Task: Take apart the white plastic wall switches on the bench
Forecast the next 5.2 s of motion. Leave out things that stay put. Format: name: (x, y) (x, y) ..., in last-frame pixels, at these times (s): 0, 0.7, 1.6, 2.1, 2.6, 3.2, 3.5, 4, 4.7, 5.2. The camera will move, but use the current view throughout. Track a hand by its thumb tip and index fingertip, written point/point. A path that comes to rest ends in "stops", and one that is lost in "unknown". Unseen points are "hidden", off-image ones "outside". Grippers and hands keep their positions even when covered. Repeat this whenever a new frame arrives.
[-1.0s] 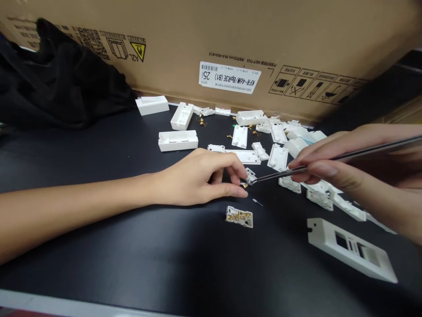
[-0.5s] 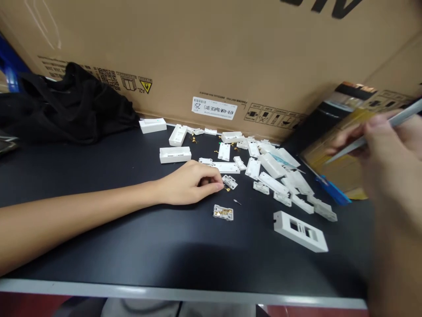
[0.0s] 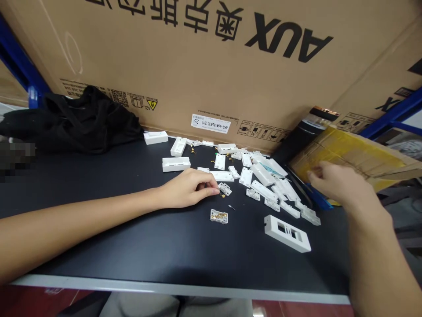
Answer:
left hand: (218, 191)/(216, 194) (219, 191)/(216, 192) (228, 184)/(229, 176) (227, 188)/(226, 182) (224, 190)/(227, 186) (225, 189)/(225, 186) (226, 190)/(224, 187) (225, 190)/(223, 187) (225, 190)/(222, 190) (227, 190)/(227, 191)
right hand: (305, 171)/(311, 179) (230, 189)/(223, 187) (248, 180)/(245, 182) (243, 187)/(241, 190) (240, 186)/(238, 191) (239, 182)/(235, 187) (242, 186)/(238, 188) (242, 186)/(238, 187) (239, 185)/(235, 189) (240, 187)/(236, 194)

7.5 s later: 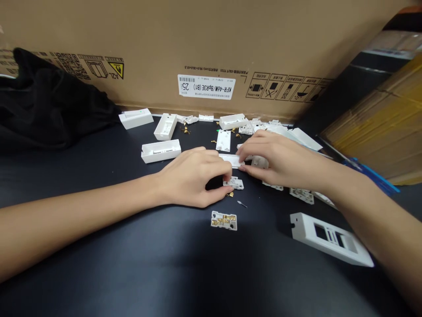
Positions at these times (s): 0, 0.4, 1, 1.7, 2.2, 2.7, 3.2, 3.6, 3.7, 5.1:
long flat white switch backplate: (232, 161) (249, 160) (251, 174) (256, 172) (252, 174) (250, 174) (248, 176) stops
left hand: (230, 188)/(226, 183) (227, 179)/(226, 168) (229, 171)/(232, 173) (224, 187)/(228, 176) (227, 185)/(233, 180) (227, 186)/(230, 185) (229, 187)/(233, 186) (230, 187)/(232, 186) (230, 188)/(232, 186) (227, 188)/(230, 181)
right hand: (246, 165)/(242, 167) (268, 172)/(262, 165) (260, 189)/(247, 178) (257, 184)/(239, 174) (253, 184)/(233, 182) (251, 184)/(235, 183) (252, 185)/(239, 186) (252, 185)/(236, 186) (253, 185)/(236, 186) (252, 187)/(239, 190)

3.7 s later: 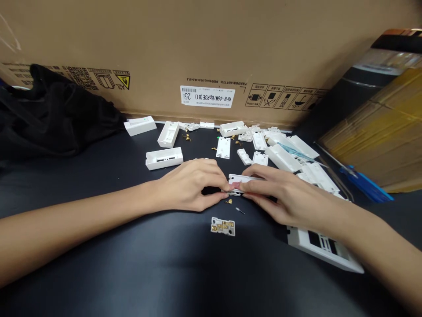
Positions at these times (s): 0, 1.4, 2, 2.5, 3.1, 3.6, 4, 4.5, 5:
small white switch module cover: (234, 191) (234, 191) (232, 192) (236, 189) (241, 205) (228, 209) (223, 217) (218, 222) (220, 228)
long flat white switch backplate: (247, 182) (245, 181) (245, 167) (237, 171) stops
left hand: (229, 196)/(231, 194) (226, 195)/(229, 189) (225, 198)/(223, 189) (228, 199)/(235, 191) (220, 216)/(234, 204) (210, 241)/(212, 209) (210, 239)/(210, 211) (210, 234)/(213, 225) (211, 237)/(212, 232)
right hand: (251, 194)/(235, 193) (250, 195)/(237, 197) (249, 178)/(235, 171) (245, 184)/(241, 189) (243, 208)/(253, 208) (231, 214)/(239, 217) (230, 228)/(229, 224) (232, 236)/(228, 233) (238, 242)/(226, 238)

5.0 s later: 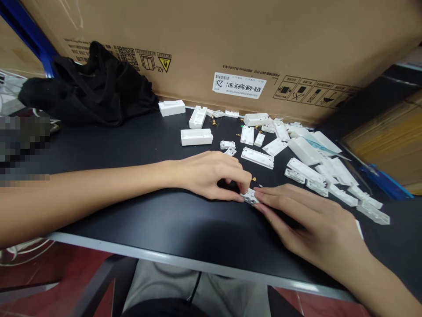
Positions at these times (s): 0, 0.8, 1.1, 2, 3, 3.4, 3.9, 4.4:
small white switch module cover: (250, 195) (253, 196) (251, 197) (269, 191) (323, 172) (263, 161) stops
white switch module with brass contacts: (250, 200) (252, 201) (249, 202) (264, 195) (315, 176) (259, 165) stops
long flat white switch backplate: (257, 158) (257, 158) (257, 158) (257, 158) (250, 163) (252, 169) stops
left hand: (244, 200)/(242, 198) (241, 201)/(241, 200) (241, 203)/(238, 201) (238, 164)/(234, 165) (250, 165)/(244, 165) (252, 171)/(255, 157) (253, 172)/(253, 161) (253, 172)/(252, 163)
right hand: (266, 207)/(256, 202) (257, 204)/(258, 202) (257, 202)/(260, 206) (280, 198)/(281, 201) (333, 186)/(330, 179) (271, 164)/(266, 166) (267, 165)/(261, 166) (268, 166)/(263, 169)

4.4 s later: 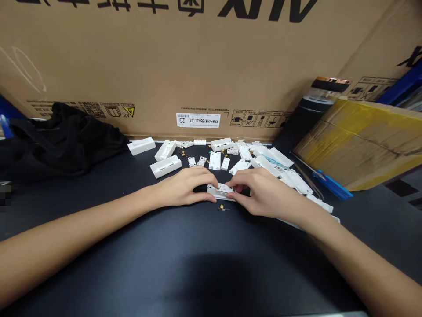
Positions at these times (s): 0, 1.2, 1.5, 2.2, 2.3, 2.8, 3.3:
left hand: (216, 201)/(216, 190) (215, 200)/(216, 192) (215, 199)/(214, 195) (214, 195)/(217, 189) (215, 195)/(217, 190) (215, 197)/(214, 194) (220, 192)/(225, 190)
right hand: (229, 192)/(227, 194) (229, 192)/(227, 193) (227, 192)/(230, 196) (263, 167)/(262, 168) (245, 180)/(242, 180) (232, 190)/(231, 195) (288, 168)/(290, 172)

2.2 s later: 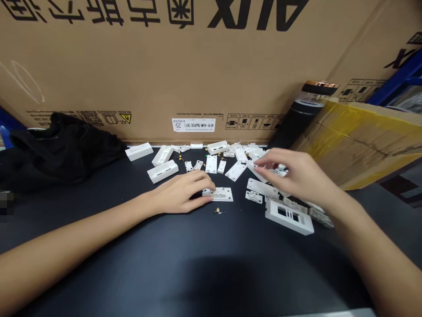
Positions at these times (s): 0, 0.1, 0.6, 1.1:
right hand: (256, 170)/(255, 171) (239, 184)/(236, 184) (227, 194)/(226, 198) (282, 170)/(284, 174)

